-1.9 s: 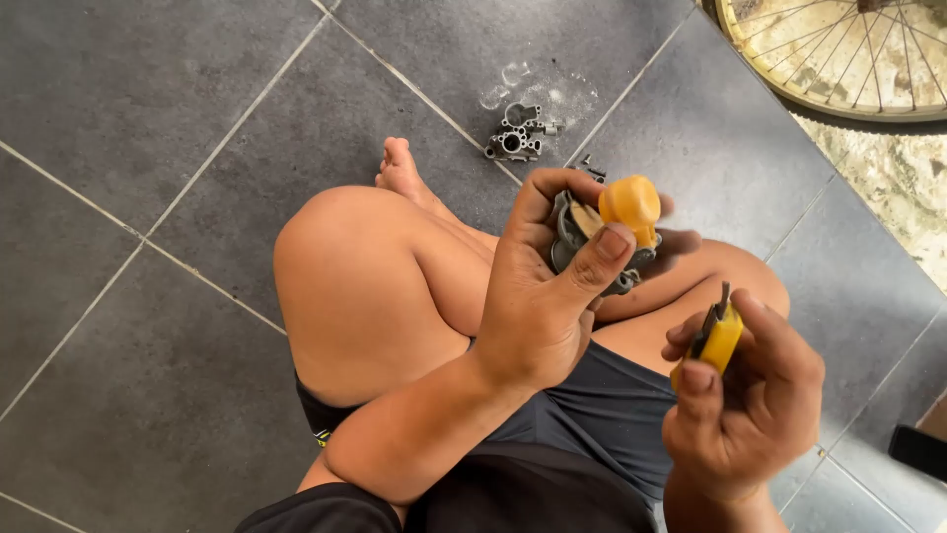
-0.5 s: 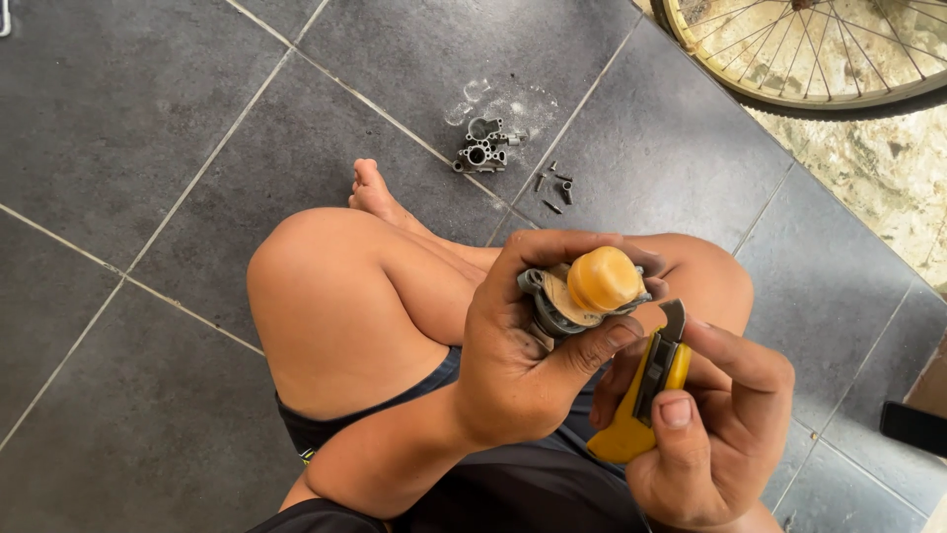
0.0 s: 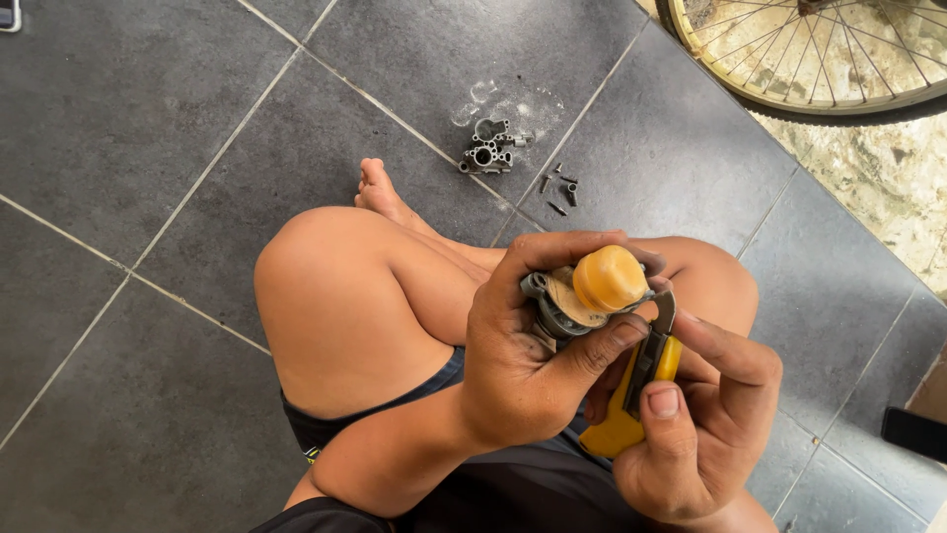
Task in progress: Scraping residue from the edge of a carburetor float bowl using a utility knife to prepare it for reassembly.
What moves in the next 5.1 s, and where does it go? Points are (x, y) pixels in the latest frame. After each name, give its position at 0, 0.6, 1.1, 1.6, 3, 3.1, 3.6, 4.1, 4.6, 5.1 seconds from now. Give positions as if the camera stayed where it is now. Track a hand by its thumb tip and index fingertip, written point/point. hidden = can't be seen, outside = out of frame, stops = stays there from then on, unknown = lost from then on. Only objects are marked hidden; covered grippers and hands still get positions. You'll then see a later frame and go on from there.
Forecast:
metal carburetor float bowl with yellow float: (589, 292) (581, 281) (580, 277) (565, 253) (565, 197) (593, 228) (506, 359) (567, 416) (572, 323) (550, 316)
yellow utility knife: (639, 379) (624, 344) (619, 337) (621, 298) (630, 190) (668, 222) (686, 421) outside (741, 386) (674, 327)
left hand: (635, 323)/(608, 244) (629, 305)/(597, 233) (624, 299)/(600, 233) (607, 268)/(580, 210) (553, 195)/(571, 174) (576, 190)/(604, 191) (487, 301)/(541, 312) (512, 425)/(423, 280) (558, 286)/(603, 286) (536, 284)/(608, 256)
right hand: (665, 390)/(684, 332) (640, 358)/(657, 301) (628, 359)/(642, 302) (626, 322)/(646, 265) (588, 196)/(588, 182) (621, 226)/(618, 211) (639, 402)/(628, 386) outside/(755, 499) (745, 421)/(745, 359) (661, 348)/(665, 298)

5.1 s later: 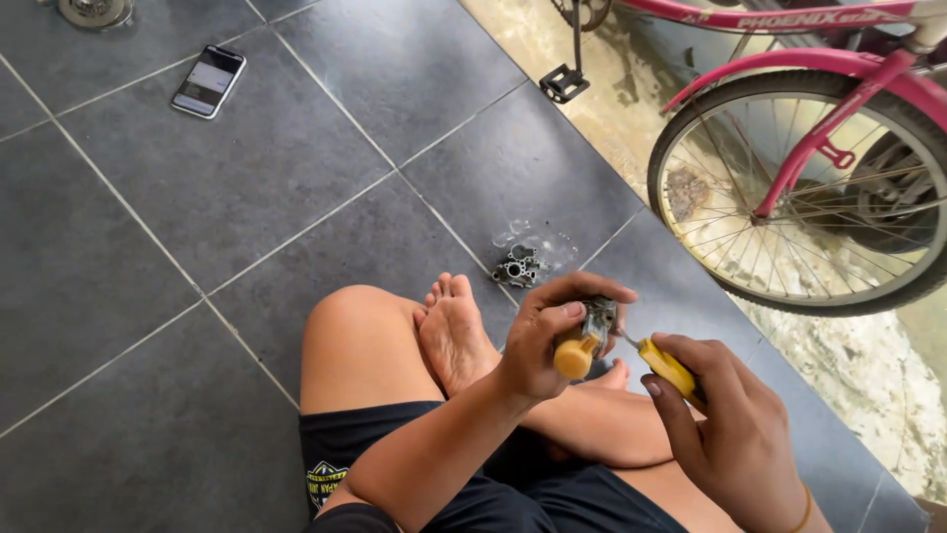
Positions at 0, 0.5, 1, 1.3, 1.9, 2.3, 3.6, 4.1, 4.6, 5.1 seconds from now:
metal carburetor float bowl with yellow float: (587, 335) (587, 321) (599, 330) (580, 320) (581, 268) (553, 258) (588, 291) (544, 336) (581, 340) (636, 339)
yellow utility knife: (667, 367) (666, 311) (670, 319) (663, 336) (629, 332) (627, 325) (632, 327) (625, 358) (644, 364) (674, 378)
left hand: (582, 310)/(629, 299) (585, 295)/(608, 291) (598, 302)/(612, 296) (581, 287)/(603, 295) (581, 229)/(608, 243) (555, 225)/(573, 234) (581, 254)/(600, 264) (544, 282)/(563, 297) (576, 302)/(609, 303) (635, 304)/(654, 316)
right hand: (659, 383)/(662, 346) (616, 317)/(627, 302) (648, 323)/(661, 294) (662, 346)/(656, 319) (618, 351)/(630, 300) (626, 340)/(620, 299) (593, 343)/(600, 308) (631, 351)/(613, 320) (616, 367)/(614, 349) (688, 390)/(656, 342)

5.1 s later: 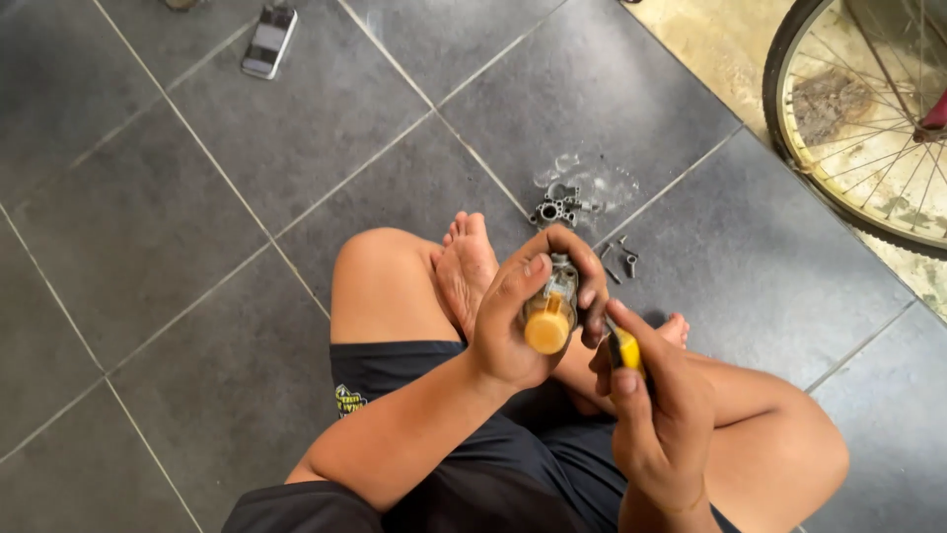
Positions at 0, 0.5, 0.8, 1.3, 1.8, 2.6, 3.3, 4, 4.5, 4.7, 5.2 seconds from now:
metal carburetor float bowl with yellow float: (550, 303) (601, 331) (617, 342) (603, 344) (596, 342) (631, 320) (590, 326) (545, 341) (542, 366) (538, 362) (531, 350)
yellow utility knife: (624, 352) (675, 392) (673, 375) (661, 382) (656, 382) (684, 358) (662, 362) (649, 352) (643, 426) (625, 434) (588, 412)
left hand: (546, 262)/(585, 277) (580, 320)/(612, 295) (589, 338)/(619, 302) (578, 338)/(604, 274) (578, 354)/(590, 292) (609, 309)/(633, 269) (576, 310)/(608, 277) (548, 332)/(579, 328) (564, 399)/(581, 359) (566, 401)/(580, 355) (545, 423)/(561, 339)
right hand: (631, 368)/(617, 307) (581, 421)/(656, 344) (585, 361)/(642, 324) (582, 374)/(633, 336) (597, 388)/(641, 339) (623, 354)/(659, 315) (604, 347)/(620, 319) (656, 365)/(639, 324) (639, 444)/(652, 400) (627, 445)/(636, 412) (584, 416)/(590, 385)

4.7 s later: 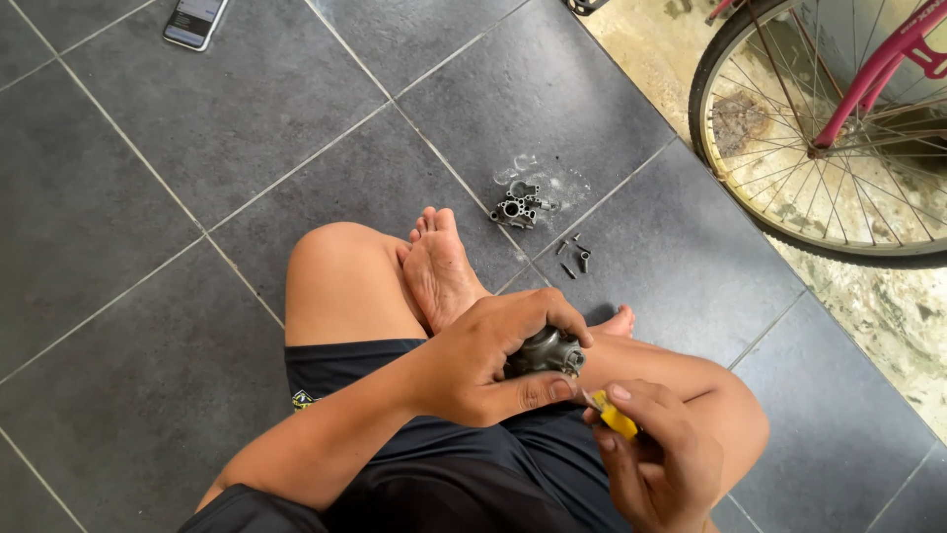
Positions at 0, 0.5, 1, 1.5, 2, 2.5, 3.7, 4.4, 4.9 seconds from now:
metal carburetor float bowl with yellow float: (545, 352) (539, 341) (531, 328) (527, 330) (524, 334) (525, 362) (515, 376) (519, 381) (517, 391)
yellow utility knife: (613, 416) (585, 398) (615, 374) (609, 373) (604, 373) (584, 382) (584, 403) (566, 401) (561, 410)
left hand: (575, 388)/(583, 344) (559, 409)/(566, 330) (572, 370)/(560, 324) (572, 364)/(553, 331) (569, 367)/(547, 343) (562, 407)/(561, 384) (558, 413)/(529, 371) (564, 418)/(529, 382) (560, 426)/(524, 390)
right hand: (614, 427)/(623, 395) (579, 402)/(587, 373) (596, 380)/(585, 351) (595, 376)/(582, 351) (586, 378)/(579, 352) (580, 390)/(567, 369) (595, 408)/(586, 381) (586, 412)/(579, 391) (579, 420)/(566, 400)

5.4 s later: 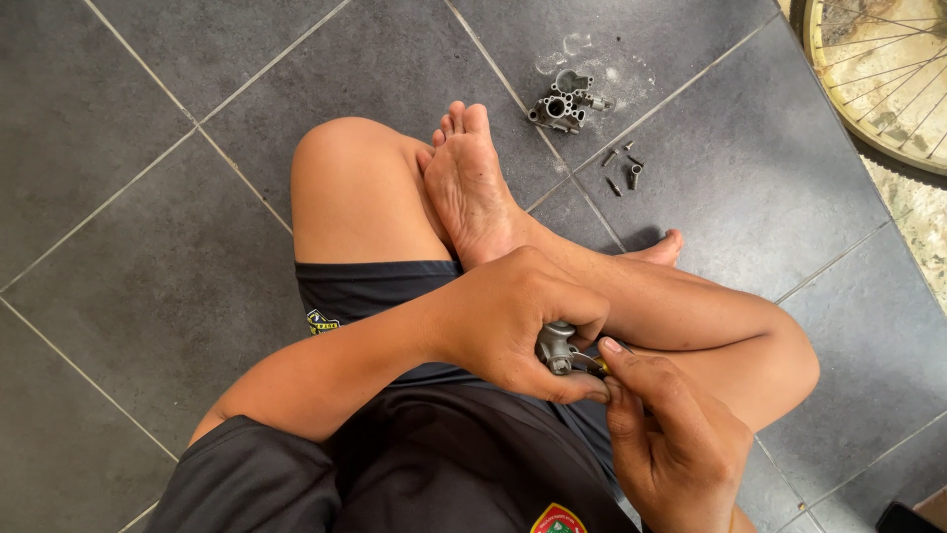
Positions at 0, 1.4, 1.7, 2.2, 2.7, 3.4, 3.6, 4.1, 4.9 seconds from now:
left hand: (603, 390)/(564, 348) (604, 393)/(565, 347) (605, 395)/(565, 348) (605, 395)/(566, 346) (598, 396)/(563, 346) (600, 396)/(560, 343) (597, 394)/(560, 346) (594, 396)/(560, 345) (589, 404)/(559, 349)

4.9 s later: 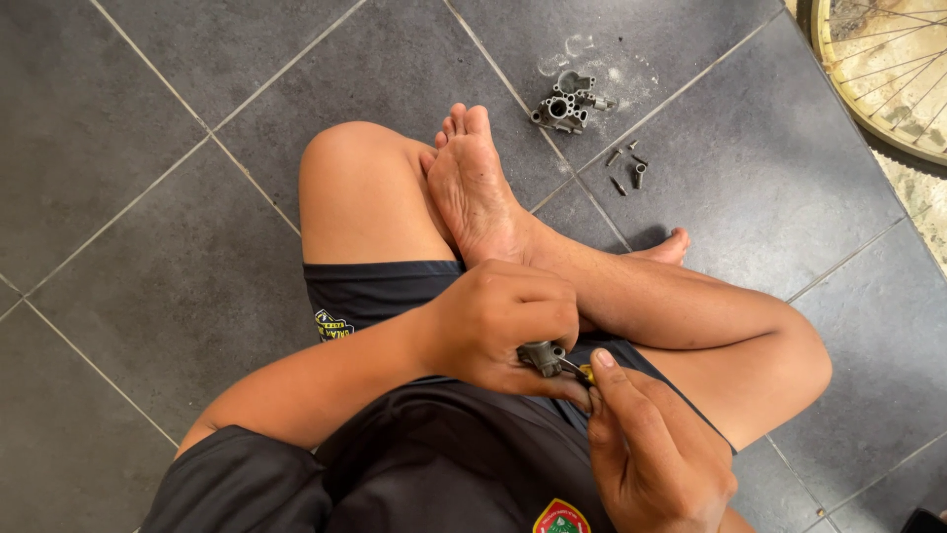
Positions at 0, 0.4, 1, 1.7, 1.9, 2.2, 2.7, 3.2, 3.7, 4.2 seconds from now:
metal carburetor float bowl with yellow float: (542, 357) (541, 353) (547, 340) (589, 291) (587, 294) (591, 289) (599, 297) (588, 306) (582, 300) (573, 302)
yellow utility knife: (586, 373) (569, 371) (576, 359) (616, 362) (595, 357) (598, 351) (618, 410) (632, 405) (635, 413) (629, 413)
left hand: (586, 398)/(556, 344) (577, 402)/(544, 349) (582, 394)/(565, 340) (575, 312)/(617, 288) (577, 335)/(617, 289) (586, 344)/(627, 276) (579, 313)/(621, 297) (622, 348)/(628, 303) (617, 346)/(613, 303) (609, 349)/(599, 318)
right hand: (609, 385)/(597, 356) (590, 386)/(579, 354) (600, 382)/(591, 349) (604, 369)/(622, 338) (602, 362)/(598, 337) (605, 364)/(604, 339) (625, 367)/(611, 352) (626, 354)/(623, 352) (617, 351)/(610, 341) (608, 352)/(600, 347)

